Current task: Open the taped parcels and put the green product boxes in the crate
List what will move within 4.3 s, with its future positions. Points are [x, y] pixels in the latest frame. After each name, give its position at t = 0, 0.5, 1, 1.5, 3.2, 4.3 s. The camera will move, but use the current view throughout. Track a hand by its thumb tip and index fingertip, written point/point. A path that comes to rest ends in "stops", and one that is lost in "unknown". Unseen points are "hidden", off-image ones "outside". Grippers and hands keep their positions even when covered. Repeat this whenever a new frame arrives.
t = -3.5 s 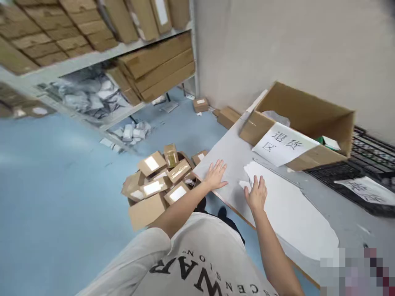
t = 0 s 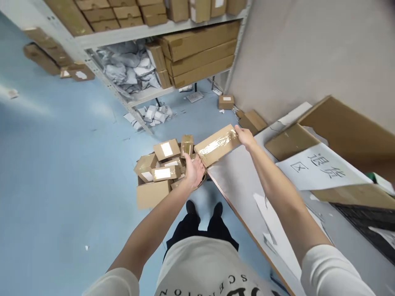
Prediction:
small taped cardboard parcel: [217, 146] [265, 184] [267, 189] [267, 190] [294, 211] [294, 209]
left hand: [185, 155]/[203, 149] [239, 191]/[253, 188] [244, 197]/[250, 194] [236, 176]/[239, 176] [295, 226]/[297, 227] [274, 186]/[276, 189]
right hand: [234, 124]/[232, 132] [289, 165]/[279, 170] [292, 176]/[281, 174] [295, 205]/[287, 198] [316, 220]/[309, 215] [333, 246]/[313, 227]

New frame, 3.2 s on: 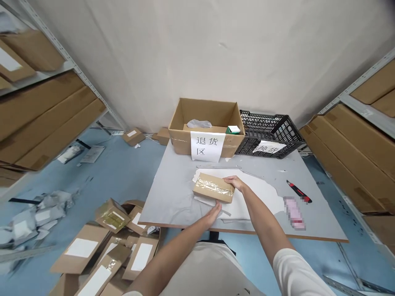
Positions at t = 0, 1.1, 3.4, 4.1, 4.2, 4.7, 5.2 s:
red and black utility knife: [299, 192] [299, 192] [250, 176] [243, 184] [242, 184] [248, 196] [244, 195]
left hand: [215, 201]/[222, 197] [191, 184]/[198, 183] [198, 186]/[197, 183] stops
right hand: [224, 181]/[222, 180] [241, 187]/[232, 184] [251, 180]/[249, 176] [244, 193]/[242, 179] [243, 194]/[241, 179] [248, 198]/[248, 191] [245, 200]/[244, 191]

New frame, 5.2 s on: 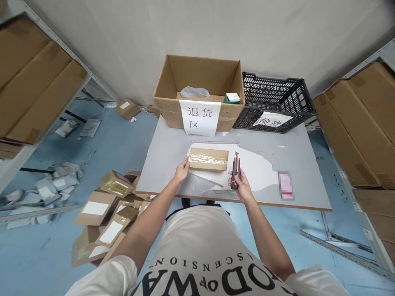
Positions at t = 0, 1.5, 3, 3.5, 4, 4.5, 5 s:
red and black utility knife: [235, 171] [240, 175] [240, 174] [205, 153] [201, 154] [201, 154] [206, 155]
left hand: [190, 162]/[190, 157] [195, 172]/[198, 146] [194, 171]/[194, 145] [193, 164]/[186, 163] [194, 162]/[184, 161] [194, 161]/[188, 158] [194, 161]/[189, 159]
right hand: [235, 175]/[236, 166] [242, 179]/[241, 171] [243, 174]/[239, 169] [210, 157]/[204, 150] [206, 156]/[201, 150] [207, 157]/[201, 151] [213, 155]/[207, 152]

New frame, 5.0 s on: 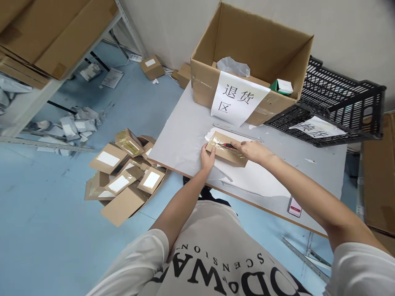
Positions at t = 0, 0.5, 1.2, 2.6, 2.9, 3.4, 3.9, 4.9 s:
red and black utility knife: [231, 146] [257, 155] [276, 171] [256, 180] [244, 187] [268, 165] [247, 141] [243, 161]
left hand: [214, 148]/[208, 143] [214, 148]/[208, 144] [215, 150]/[206, 142] [216, 159]/[224, 137] [217, 159]/[225, 137] [220, 158]/[204, 137] [223, 151]/[212, 150] [218, 143]/[224, 147]
right hand: [239, 150]/[232, 144] [262, 160]/[252, 152] [280, 177]/[276, 166] [261, 183]/[256, 174] [254, 189]/[247, 179] [271, 173]/[268, 163] [247, 143]/[247, 144] [245, 163]/[241, 161]

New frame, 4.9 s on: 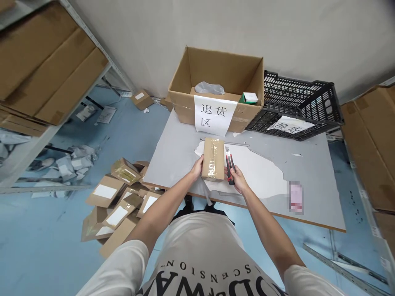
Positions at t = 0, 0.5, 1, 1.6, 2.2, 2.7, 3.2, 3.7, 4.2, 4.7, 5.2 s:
red and black utility knife: [230, 166] [228, 168] [233, 138] [244, 151] [233, 170] [240, 176] [239, 175] [237, 183] [256, 170] [244, 170] [241, 167]
left hand: [204, 154]/[210, 156] [215, 162]/[204, 152] [193, 176]/[206, 172] [193, 160]/[201, 160] [191, 146]/[195, 153] [198, 171]/[201, 144] [199, 169]/[206, 147] stops
right hand: [231, 168]/[228, 167] [227, 173]/[225, 170] [233, 140]/[231, 140] [245, 154]/[242, 152] [232, 174]/[228, 171] [239, 179]/[236, 179] [238, 176]/[236, 178] [236, 183]/[234, 186] [257, 177]/[255, 172] [244, 178]/[245, 169] [240, 169]/[245, 160]

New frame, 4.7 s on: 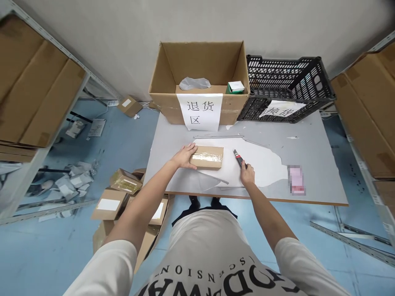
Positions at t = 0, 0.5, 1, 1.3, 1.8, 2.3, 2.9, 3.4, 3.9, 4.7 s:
small taped cardboard parcel: [206, 157] [206, 156] [203, 157] [203, 157] [204, 158] [202, 158] [203, 159] [203, 162] [204, 165] [203, 165]
right hand: [243, 170]/[243, 161] [236, 162]/[241, 152] [210, 158]/[208, 145] [210, 157]/[208, 146] [210, 155]/[209, 147] [224, 145]/[219, 155] [223, 148]/[218, 154] [224, 157]/[222, 157] [221, 174]/[223, 170] [219, 163]/[219, 160]

